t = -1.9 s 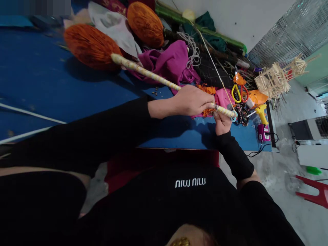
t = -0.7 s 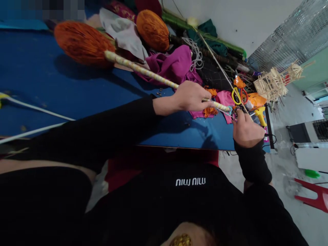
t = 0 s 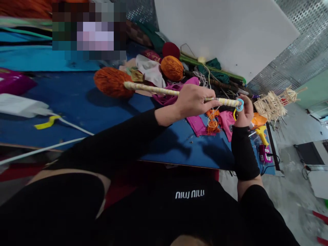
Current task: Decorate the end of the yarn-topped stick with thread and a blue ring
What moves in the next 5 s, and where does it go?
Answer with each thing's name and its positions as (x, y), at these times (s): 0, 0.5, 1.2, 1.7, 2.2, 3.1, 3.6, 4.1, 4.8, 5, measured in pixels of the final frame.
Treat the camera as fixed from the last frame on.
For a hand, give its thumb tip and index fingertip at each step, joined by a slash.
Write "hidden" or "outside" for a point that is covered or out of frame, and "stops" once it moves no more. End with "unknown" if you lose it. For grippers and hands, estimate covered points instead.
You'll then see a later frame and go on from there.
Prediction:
wrapped stick with orange yarn head and blue ring: (164, 91) (166, 96) (162, 102) (167, 99) (171, 94) (179, 86) (179, 84) (180, 86) (178, 89) (174, 91)
pale yellow thread: (210, 79) (210, 87) (210, 99) (211, 95) (211, 90) (211, 83) (211, 82) (211, 83) (209, 82) (210, 80)
left hand: (220, 101)/(209, 103) (217, 112)/(210, 112) (210, 123)/(207, 125) (213, 121)/(209, 121) (228, 121)/(225, 115) (247, 168)/(239, 176) unknown

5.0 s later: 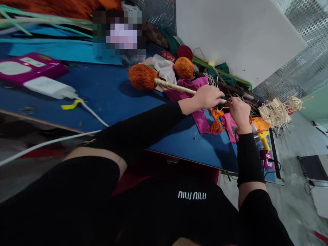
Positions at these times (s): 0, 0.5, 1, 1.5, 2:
wrapped stick with orange yarn head and blue ring: (183, 90) (175, 90) stops
pale yellow thread: (217, 82) (216, 83) (216, 84) (216, 84) (218, 90)
left hand: (222, 99)/(222, 97) (224, 101)/(225, 101) (225, 103)/(223, 103) (224, 102)/(222, 103) (226, 106)/(221, 107)
right hand: (229, 103)/(229, 102) (230, 105)/(232, 101) (231, 108)/(229, 112) (228, 111)/(224, 114) (227, 111)/(224, 119)

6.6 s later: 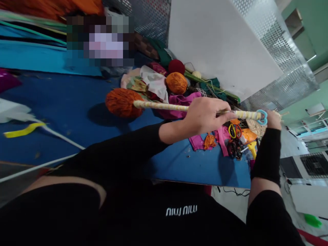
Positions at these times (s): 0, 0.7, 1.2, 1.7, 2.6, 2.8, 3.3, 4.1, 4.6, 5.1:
wrapped stick with orange yarn head and blue ring: (177, 108) (180, 112) (182, 114) (180, 118) (166, 112) (164, 111) (165, 113) (174, 115) (176, 116) (171, 113)
pale yellow thread: (225, 96) (221, 106) (220, 109) (221, 113) (218, 109) (218, 108) (219, 109) (219, 108) (219, 109) (219, 112)
left hand: (234, 113)/(226, 116) (229, 120)/(223, 121) (225, 129)/(223, 130) (219, 139)/(216, 142) (220, 129)/(217, 128) (222, 125)/(218, 124) (222, 124)/(218, 124) (226, 123)/(223, 123) (225, 126)/(222, 127) (218, 137)/(214, 139)
right hand: (259, 113)/(261, 116) (234, 128)/(229, 135) (226, 127)/(226, 133) (224, 131)/(225, 137) (227, 129)/(228, 134) (228, 130)/(226, 131) (230, 132)/(224, 133) (230, 129)/(226, 135) (230, 130)/(225, 136) (228, 129)/(229, 135)

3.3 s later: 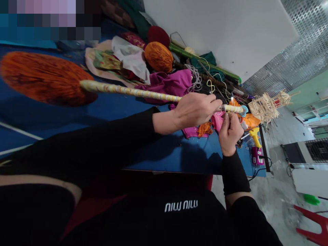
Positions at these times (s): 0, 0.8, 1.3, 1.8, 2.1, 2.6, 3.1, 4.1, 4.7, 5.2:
wrapped stick with orange yarn head and blue ring: (141, 93) (152, 95) (155, 97) (152, 95) (142, 90) (146, 100) (148, 100) (155, 106) (149, 102) (149, 101)
pale yellow thread: (211, 87) (212, 87) (212, 88) (213, 92) (213, 93) (213, 89) (212, 88) (213, 93) (213, 94) (212, 90)
left hand: (217, 107)/(213, 107) (221, 105)/(218, 106) (219, 109)/(217, 111) (214, 123)/(210, 126) (208, 121)/(207, 121) (216, 110)/(211, 112) (217, 108)/(214, 109) (215, 127)/(210, 131) (212, 126)/(209, 127) (216, 112)/(212, 114)
right hand: (226, 115)/(220, 118) (227, 112)/(223, 120) (225, 113)/(222, 121) (224, 112)/(227, 120) (221, 113)/(225, 124) (221, 116)/(219, 118) (221, 117)/(217, 120) (219, 114)/(220, 120) (220, 119)/(223, 127) (221, 119)/(217, 124)

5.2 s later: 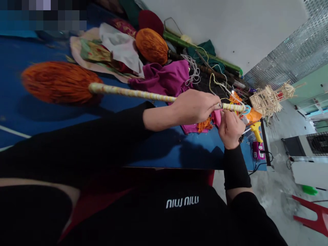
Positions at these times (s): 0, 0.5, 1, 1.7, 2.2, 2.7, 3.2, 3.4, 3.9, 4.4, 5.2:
wrapped stick with orange yarn head and blue ring: (143, 95) (144, 92) (125, 80) (105, 76) (118, 83) (112, 78) (120, 83) (123, 81) (132, 80) (140, 88) (131, 88)
pale yellow thread: (212, 82) (213, 81) (230, 101) (239, 102) (218, 103) (211, 106) (216, 84) (217, 85) (217, 87) (220, 84) (223, 89)
left hand: (216, 106)/(212, 108) (219, 105)/(217, 107) (213, 101)/(208, 105) (207, 86)/(202, 91) (210, 81)/(206, 85) (209, 71)/(206, 80) (215, 77)/(210, 83) (213, 87)/(211, 86) (212, 85)/(210, 89) (212, 100)/(209, 108) (210, 104)/(206, 105)
right hand: (221, 114)/(217, 119) (216, 112)/(216, 112) (254, 98)/(251, 93) (277, 102)/(258, 94) (236, 112)/(237, 103) (252, 116)/(252, 110) (219, 89)/(213, 97) (222, 91)/(218, 102) (217, 91)/(217, 102) (213, 98)/(216, 104) (218, 104)/(217, 108)

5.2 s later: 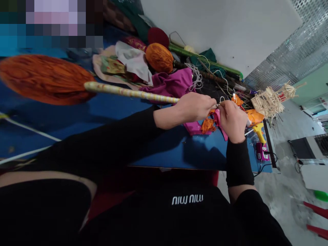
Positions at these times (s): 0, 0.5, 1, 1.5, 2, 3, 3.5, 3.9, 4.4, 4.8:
wrapped stick with orange yarn head and blue ring: (141, 95) (138, 97) (149, 96) (129, 86) (128, 86) (137, 86) (137, 88) (140, 89) (149, 93) (153, 96)
pale yellow thread: (223, 92) (222, 85) (226, 88) (230, 103) (236, 87) (219, 95) (217, 89) (218, 91) (223, 88) (222, 95)
left hand: (212, 106)/(208, 108) (214, 99)/(210, 100) (217, 101)/(213, 104) (211, 96)/(205, 99) (210, 97)/(204, 100) (214, 73)/(209, 81) (212, 90)/(213, 86) (211, 85)/(211, 86) (214, 101)/(213, 106) (213, 114)/(212, 119)
right hand: (220, 106)/(219, 110) (220, 109)/(216, 112) (217, 110)/(214, 107) (245, 92)/(246, 88) (247, 88)/(245, 73) (243, 95)/(239, 95) (220, 93)/(217, 104) (220, 94)/(218, 105) (215, 98)/(218, 106) (216, 105)/(221, 110)

